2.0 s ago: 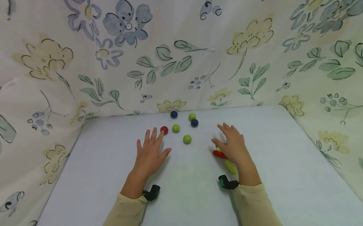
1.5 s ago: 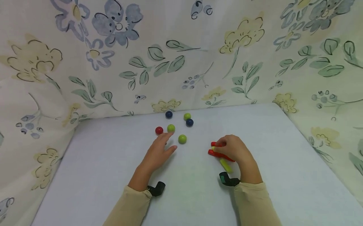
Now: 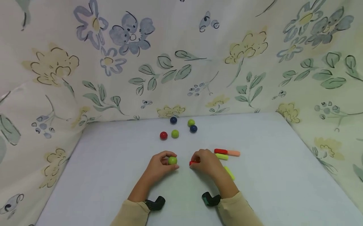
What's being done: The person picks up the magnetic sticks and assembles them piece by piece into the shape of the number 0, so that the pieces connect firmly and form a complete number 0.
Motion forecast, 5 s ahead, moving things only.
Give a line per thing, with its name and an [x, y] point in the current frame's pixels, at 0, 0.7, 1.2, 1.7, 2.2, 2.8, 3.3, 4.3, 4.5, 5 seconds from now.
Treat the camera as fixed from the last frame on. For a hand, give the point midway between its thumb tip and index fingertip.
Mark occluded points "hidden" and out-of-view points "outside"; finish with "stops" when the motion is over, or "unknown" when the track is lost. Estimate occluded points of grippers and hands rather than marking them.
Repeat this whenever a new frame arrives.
red magnetic stick: [194, 163] [195, 163] [198, 160] [188, 159] [187, 159] [186, 159] [186, 159] [185, 158] [183, 158] [182, 156]
right hand: [191, 165] [194, 165] [194, 162] [187, 159] [186, 159] [186, 160] [186, 159] stops

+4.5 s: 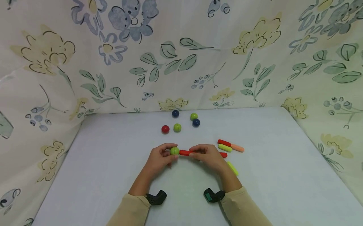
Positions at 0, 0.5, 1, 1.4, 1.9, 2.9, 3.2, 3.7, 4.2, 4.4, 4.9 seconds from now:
green magnetic ball: [175, 151] [174, 151] [173, 150] [173, 150] [168, 146] [161, 144] [162, 144] [164, 145] stops
green magnetic ball: [177, 127] [177, 127] [177, 127] [177, 127] [177, 127] [177, 134] [182, 140] [189, 147] [191, 144] stops
red magnetic stick: [185, 153] [185, 152] [185, 152] [185, 151] [180, 148] [173, 146] [174, 145] [176, 146] [179, 145] stops
left hand: [177, 152] [176, 151] [175, 150] [176, 151] [170, 147] [163, 143] [164, 143] [166, 144] [169, 145] stops
right hand: [189, 153] [190, 152] [190, 153] [190, 152] [188, 148] [175, 136] [180, 141] [186, 147] [191, 143] stops

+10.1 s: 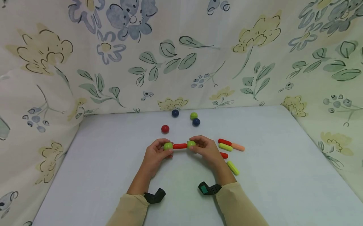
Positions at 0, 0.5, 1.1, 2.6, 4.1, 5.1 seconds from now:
green magnetic ball: [168, 147] [167, 147] [166, 149] [164, 152] [160, 152] [160, 152]
green magnetic ball: [191, 145] [190, 146] [189, 147] [186, 151] [181, 151] [181, 151]
red magnetic stick: [180, 146] [178, 147] [178, 148] [175, 151] [170, 151] [171, 151]
red magnetic stick: [223, 155] [223, 155] [223, 155] [223, 155] [217, 154] [196, 151]
right hand: [190, 144] [188, 145] [187, 146] [184, 151] [216, 156] [190, 153]

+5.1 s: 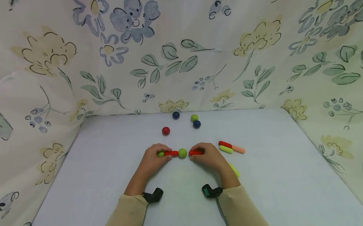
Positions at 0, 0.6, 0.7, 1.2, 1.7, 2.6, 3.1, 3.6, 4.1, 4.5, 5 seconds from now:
green magnetic ball: [161, 154] [161, 154] [161, 154] [161, 154] [161, 154] [161, 154] [160, 154] [160, 152] [150, 156] [142, 158] [129, 158]
green magnetic ball: [182, 153] [182, 153] [182, 153] [183, 153] [182, 153] [182, 151] [182, 153] [181, 151] [177, 151] [168, 158] hidden
red magnetic stick: [171, 153] [171, 153] [172, 153] [171, 153] [172, 153] [171, 153] [171, 153] [170, 152] [166, 153] [156, 153] [143, 154]
red magnetic stick: [196, 153] [195, 153] [195, 153] [194, 153] [193, 154] [192, 153] [193, 153] [192, 151] [188, 153] [177, 158] [162, 152]
left hand: [171, 155] [171, 155] [171, 155] [172, 155] [172, 154] [171, 154] [171, 154] [170, 152] [171, 152] [174, 158] [162, 154]
right hand: [190, 155] [189, 154] [189, 154] [189, 155] [186, 157] [185, 154] [186, 155] [189, 153] [186, 155] [177, 160] [175, 153]

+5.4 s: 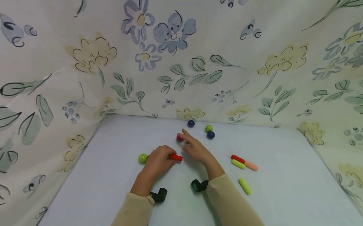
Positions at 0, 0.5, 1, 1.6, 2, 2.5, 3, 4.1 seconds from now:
green magnetic ball: [143, 159] [144, 159] [145, 159] [153, 157] [153, 159] [153, 160] [154, 158] hidden
green magnetic ball: hidden hidden hidden [177, 160] [177, 160] hidden hidden [180, 151]
red magnetic stick: [149, 156] [150, 158] [151, 158] [154, 158] [156, 159] [159, 159] [160, 157] [172, 154]
red magnetic stick: [176, 158] [177, 160] [178, 159] [186, 160] [186, 160] [186, 160] [188, 161] [190, 149]
red magnetic ball: [180, 137] [182, 146] [194, 161] [201, 159] [200, 159] [198, 161] [196, 162] [199, 147]
left hand: [176, 160] [177, 162] [180, 162] [188, 161] [188, 161] [187, 162] [188, 161] [177, 154]
right hand: [180, 142] [180, 149] [190, 162] [200, 159] [199, 159] [197, 161] [195, 162] [208, 153]

